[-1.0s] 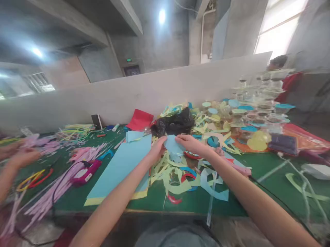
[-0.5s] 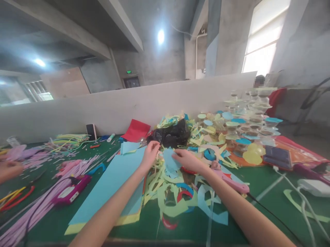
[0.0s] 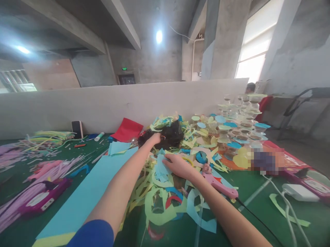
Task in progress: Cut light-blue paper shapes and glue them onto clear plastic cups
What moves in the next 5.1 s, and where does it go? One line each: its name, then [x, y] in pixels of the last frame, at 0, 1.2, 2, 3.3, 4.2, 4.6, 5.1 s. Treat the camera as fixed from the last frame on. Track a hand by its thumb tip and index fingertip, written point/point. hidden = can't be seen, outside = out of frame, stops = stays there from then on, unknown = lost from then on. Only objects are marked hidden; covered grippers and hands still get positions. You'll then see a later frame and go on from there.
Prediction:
light-blue paper piece: [161, 168] [175, 174] stops
clear plastic cup: [162, 178] [155, 164] [160, 166] [168, 177] [172, 181] stops
pink hot glue gun: [218, 184] [218, 184] [211, 181] [202, 182] stops
left hand: [166, 136]/[164, 133] [155, 157]/[157, 157] [158, 162]/[162, 162] [163, 172]/[163, 178] [170, 175]/[169, 179] stops
right hand: [164, 160]/[169, 164] [181, 149]/[183, 155] [216, 186]/[216, 183] [199, 190]/[209, 207] stops

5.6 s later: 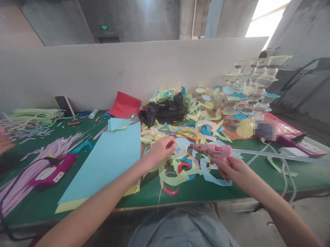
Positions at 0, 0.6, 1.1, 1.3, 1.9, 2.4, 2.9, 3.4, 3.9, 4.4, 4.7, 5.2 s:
pink hot glue gun: [217, 151] [214, 151] [219, 149] [215, 152] [208, 156] [208, 156] [217, 154] [204, 139] [197, 139] stops
left hand: [175, 144]/[174, 149] [175, 144]/[174, 149] [175, 145]/[173, 148] [176, 144]/[172, 148] [177, 145]/[173, 148] [176, 145]/[173, 149] [174, 140]/[172, 147] [171, 144]/[169, 152] stops
right hand: [211, 159]/[224, 174] [210, 159]/[224, 174] [213, 158]/[226, 172] [210, 161]/[223, 175] [206, 164]/[219, 177] [206, 164]/[221, 178] [213, 162]/[229, 177] [200, 145]/[208, 157] [195, 144]/[201, 153] [196, 144]/[203, 154] [196, 144]/[207, 154] [196, 144]/[209, 154]

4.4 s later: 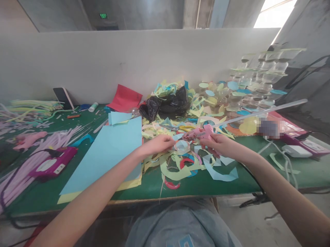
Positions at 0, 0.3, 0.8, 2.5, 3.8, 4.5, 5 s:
pink hot glue gun: [202, 134] [203, 134] [203, 134] [213, 136] [227, 149] stops
left hand: [178, 142]/[170, 149] [179, 142]/[171, 149] [179, 142]/[170, 148] [175, 140]/[167, 146] [166, 124]/[161, 140] [167, 135]/[162, 143] [166, 138]/[163, 145]
right hand: [199, 139]/[205, 149] [199, 139]/[209, 150] [199, 139]/[211, 150] [193, 134]/[193, 132] [183, 127]/[185, 133] [183, 133]/[184, 136] [183, 135]/[185, 138]

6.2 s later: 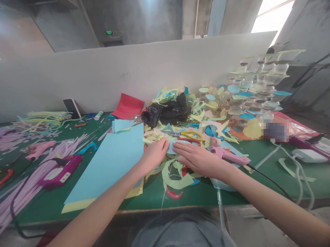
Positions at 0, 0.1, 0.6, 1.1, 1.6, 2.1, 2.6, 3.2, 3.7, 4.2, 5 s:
light-blue paper piece: [174, 148] [174, 148] [174, 148] [183, 146] [185, 147] [180, 147] [178, 150] [177, 147] [177, 148] [174, 144] [169, 148]
left hand: [168, 142]/[165, 149] [168, 142]/[164, 149] [169, 141]/[168, 147] [185, 152]/[188, 136] [188, 155]/[193, 142] [177, 138]/[179, 140] [179, 139]/[180, 145] [178, 139]/[178, 146] [178, 142]/[178, 146] [170, 136]/[173, 142] [152, 139]/[157, 141]
right hand: [179, 161]/[171, 151] [179, 161]/[171, 149] [179, 160]/[170, 148] [194, 136]/[186, 127] [197, 132]/[190, 123] [187, 140]/[178, 137] [186, 142]/[179, 140] [184, 146]/[180, 142] [184, 147]/[180, 142] [189, 139]/[183, 137] [168, 163]/[166, 143]

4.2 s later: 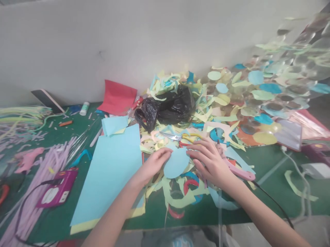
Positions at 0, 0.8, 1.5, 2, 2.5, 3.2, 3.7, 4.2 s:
light-blue paper piece: [176, 161] [172, 167] [171, 161] [179, 162] [175, 161] [161, 158] [156, 152] [159, 154]
red and yellow scissors: [186, 139] [186, 139] [186, 139] [186, 139] [187, 140] [192, 137] [194, 166] [191, 169]
left hand: [171, 151]/[174, 153] [151, 160]/[157, 153] [151, 171]/[155, 159] [178, 162]/[174, 155] [171, 163]/[168, 163] [155, 157]/[155, 152] [154, 152]/[151, 151] [159, 154]/[155, 153]
right hand: [194, 160]/[187, 154] [171, 185]/[168, 159] [187, 171]/[186, 147] [210, 162]/[202, 156] [195, 145]/[192, 142] [192, 146]/[198, 142] [187, 185]/[195, 178] [185, 184]/[190, 182]

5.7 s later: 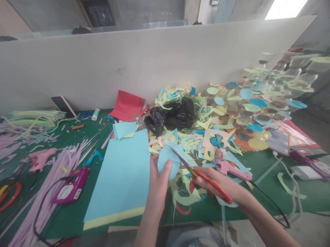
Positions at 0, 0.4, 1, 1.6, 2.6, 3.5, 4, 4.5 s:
light-blue paper piece: [170, 160] [170, 162] [165, 162] [165, 165] [164, 164] [162, 161] [165, 161] [164, 163]
right hand: [193, 178]/[200, 187] [193, 181]/[199, 187] [193, 182]/[204, 183] [193, 181]/[203, 185] [189, 180]/[202, 188] [192, 182]/[200, 184] [191, 184]/[199, 187] [192, 185]/[200, 191]

